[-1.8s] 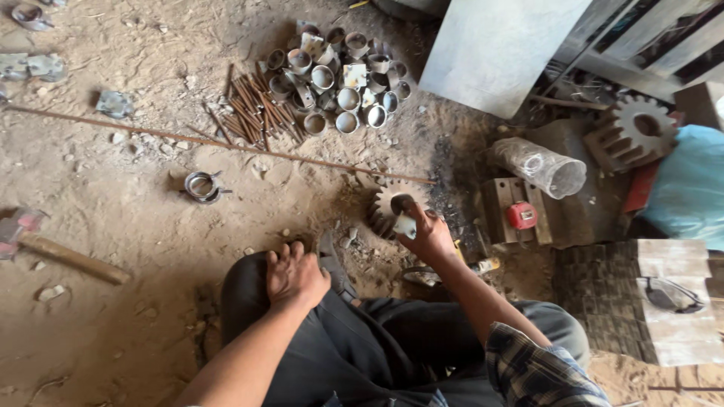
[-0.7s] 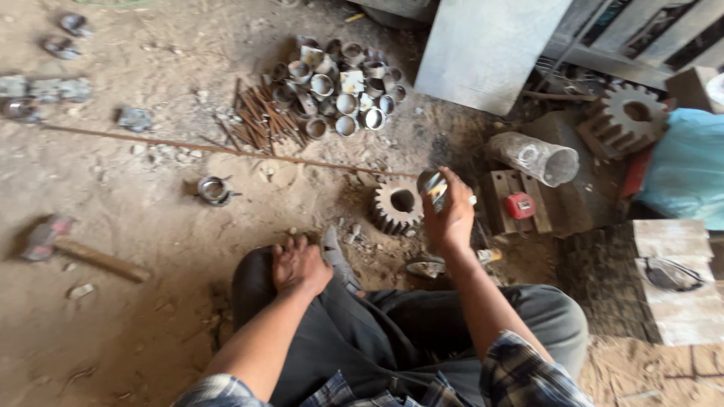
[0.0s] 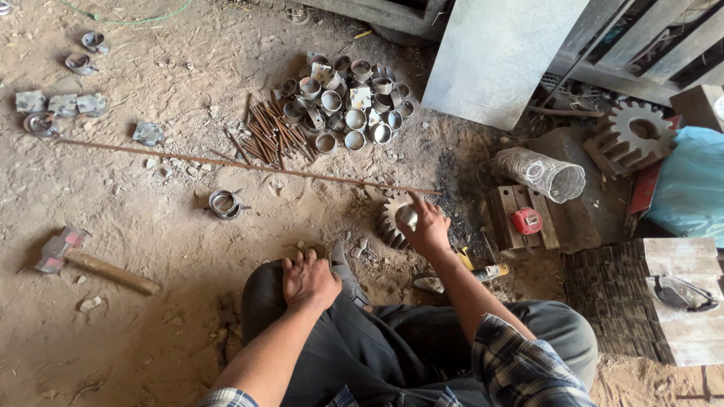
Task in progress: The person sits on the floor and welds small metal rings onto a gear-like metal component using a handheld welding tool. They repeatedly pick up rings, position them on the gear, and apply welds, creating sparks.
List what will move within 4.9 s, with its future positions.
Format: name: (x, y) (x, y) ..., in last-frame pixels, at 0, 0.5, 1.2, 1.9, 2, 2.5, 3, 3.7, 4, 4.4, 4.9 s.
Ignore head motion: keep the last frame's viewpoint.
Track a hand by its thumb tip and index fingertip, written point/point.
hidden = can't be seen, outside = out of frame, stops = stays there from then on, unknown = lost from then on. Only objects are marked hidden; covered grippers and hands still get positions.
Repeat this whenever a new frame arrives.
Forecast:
metal ring with bracket plate: (407, 219) (413, 223) (413, 223) (413, 223) (413, 223) (413, 223) (413, 223) (413, 223) (412, 224) (417, 227) (409, 282)
short rusty metal rod: hidden hidden hidden (245, 142) (243, 142) (235, 150) (329, 263) (461, 236) (463, 236) (460, 241) (436, 284)
left hand: (334, 273)/(320, 269) (337, 272)/(323, 267) (339, 273)/(328, 271) (277, 160)/(266, 166) (275, 159)/(263, 166) (266, 162)/(256, 168) (342, 214)/(341, 220) (430, 254)/(416, 241) (422, 239)/(393, 202) (423, 244)/(412, 207) (418, 300)/(410, 261)
right hand: (400, 225)/(409, 191) (419, 237)/(427, 207) (453, 264)/(458, 245) (449, 259)/(450, 246) (448, 259)/(449, 246) (446, 258)/(446, 248) (439, 253)/(444, 239) (469, 246)/(489, 223) (465, 243)/(482, 225) (465, 253)/(467, 238) (450, 295)/(448, 283)

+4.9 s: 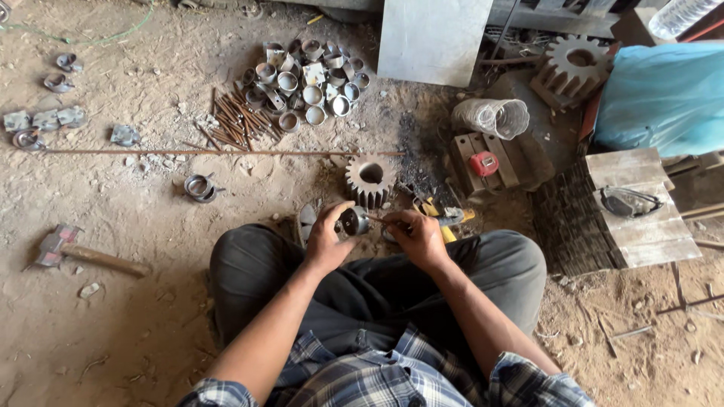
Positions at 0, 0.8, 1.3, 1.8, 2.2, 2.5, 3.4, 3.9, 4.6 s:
metal ring with bracket plate: (353, 222) (353, 231) (367, 240) (365, 234) (373, 220) (379, 214) (355, 233) (356, 237) (362, 238)
short rusty metal rod: (378, 219) (375, 230) (375, 242) (376, 235) (384, 223) (393, 220) (376, 246) (377, 256) (376, 252)
left hand: (366, 237)/(352, 202) (359, 247)/(355, 214) (366, 257)/(371, 223) (368, 250)/(365, 217) (372, 241)/(357, 202) (367, 233)/(355, 204) (359, 234)/(360, 218) (361, 234)/(363, 219) (366, 240)/(367, 224)
right hand: (391, 227)/(388, 217) (393, 238)/(389, 228) (388, 246)/(386, 238) (385, 241)/(390, 238) (394, 230)/(393, 229) (398, 224)/(404, 232) (401, 231)/(404, 221) (523, 127)/(522, 125) (502, 118)/(503, 119)

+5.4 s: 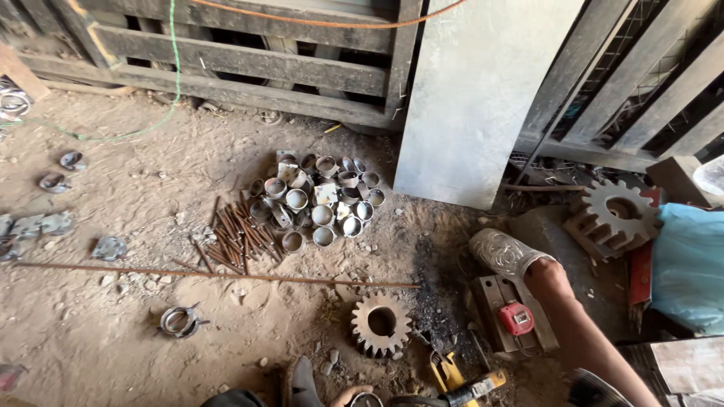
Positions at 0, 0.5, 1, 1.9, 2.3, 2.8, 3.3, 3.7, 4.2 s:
metal ring with bracket plate: (365, 401) (366, 397) outside outside outside outside outside outside outside
small silver metal pin: hidden (440, 344) outside outside outside hidden hidden hidden hidden
left hand: (371, 400)/(373, 374) (369, 400)/(363, 374) outside/(366, 401) outside/(345, 384) outside/(350, 384) outside/(351, 380) outside/(350, 380) outside/(361, 394) outside/(354, 391)
right hand: (525, 268)/(526, 264) (452, 358)/(455, 352) outside outside outside outside outside outside outside

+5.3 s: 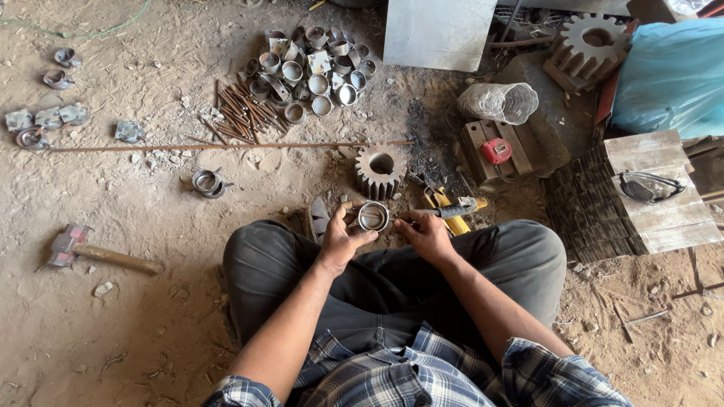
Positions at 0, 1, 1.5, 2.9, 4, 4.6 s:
metal ring with bracket plate: (373, 217) (381, 222) (380, 185) (371, 176) stops
short rusty metal rod: (389, 219) (383, 224) (380, 187) (358, 169) (358, 169) (367, 170)
yellow and black welding electrode holder: (459, 209) (459, 209) (459, 209) (447, 217) (443, 194) (421, 194)
left hand: (376, 234)/(364, 204) (380, 237)/(367, 197) (364, 213)/(354, 198) (367, 232)/(368, 219) (357, 206)/(354, 195) (365, 194)/(367, 182)
right hand: (396, 223)/(399, 221) (381, 244)/(386, 203) (380, 205)/(383, 172) (456, 189)/(450, 197) (432, 185)/(428, 196) (401, 200)/(411, 206)

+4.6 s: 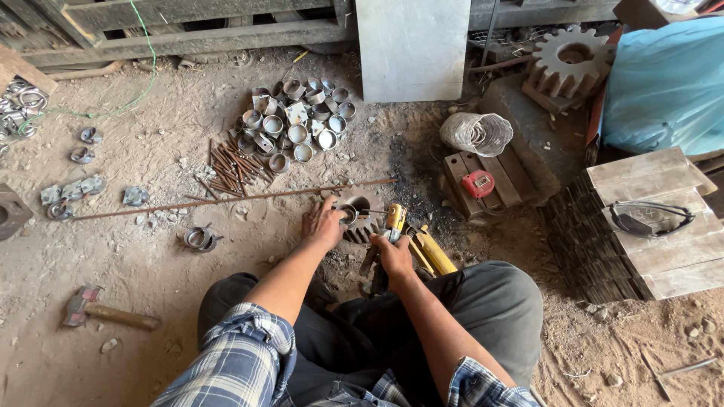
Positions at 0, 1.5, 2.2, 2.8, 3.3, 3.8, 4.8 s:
left hand: (344, 232)/(347, 219) (337, 223)/(339, 216) stops

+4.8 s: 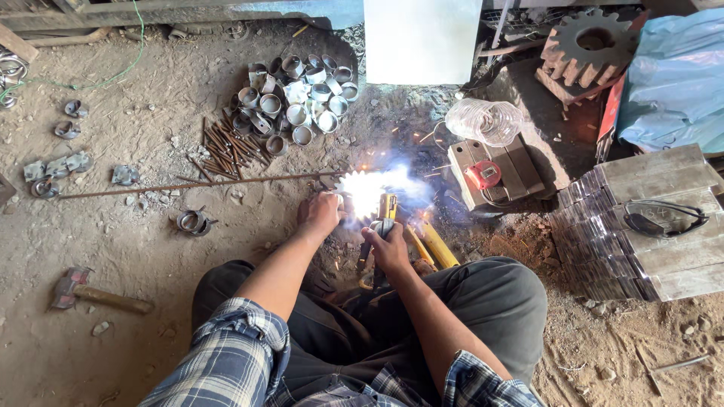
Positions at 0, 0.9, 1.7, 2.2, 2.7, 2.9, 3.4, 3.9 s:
metal ring with bracket plate: (345, 203) (346, 202) (346, 203) (347, 205) (353, 201) (355, 192) (349, 211) (352, 200)
short rusty metal rod: hidden hidden hidden (343, 205) (354, 194) (352, 194) (338, 210) (346, 199)
yellow and black welding electrode holder: (384, 222) (397, 214) (400, 215) (401, 216) (410, 220) (414, 219) stops
left hand: (343, 210)/(340, 207) (338, 204)/(340, 211) (340, 209)/(338, 212) (334, 218)/(336, 211) (343, 208)/(341, 211) (343, 214)/(341, 212) (329, 239)/(333, 231) (336, 222)/(333, 220)
right hand: (366, 231)/(383, 232) (377, 220)/(392, 224) (379, 218)/(394, 221) (381, 218)/(394, 221) (391, 219)/(398, 223) (395, 217)/(399, 221) (402, 215)/(402, 219) (403, 216)/(404, 219)

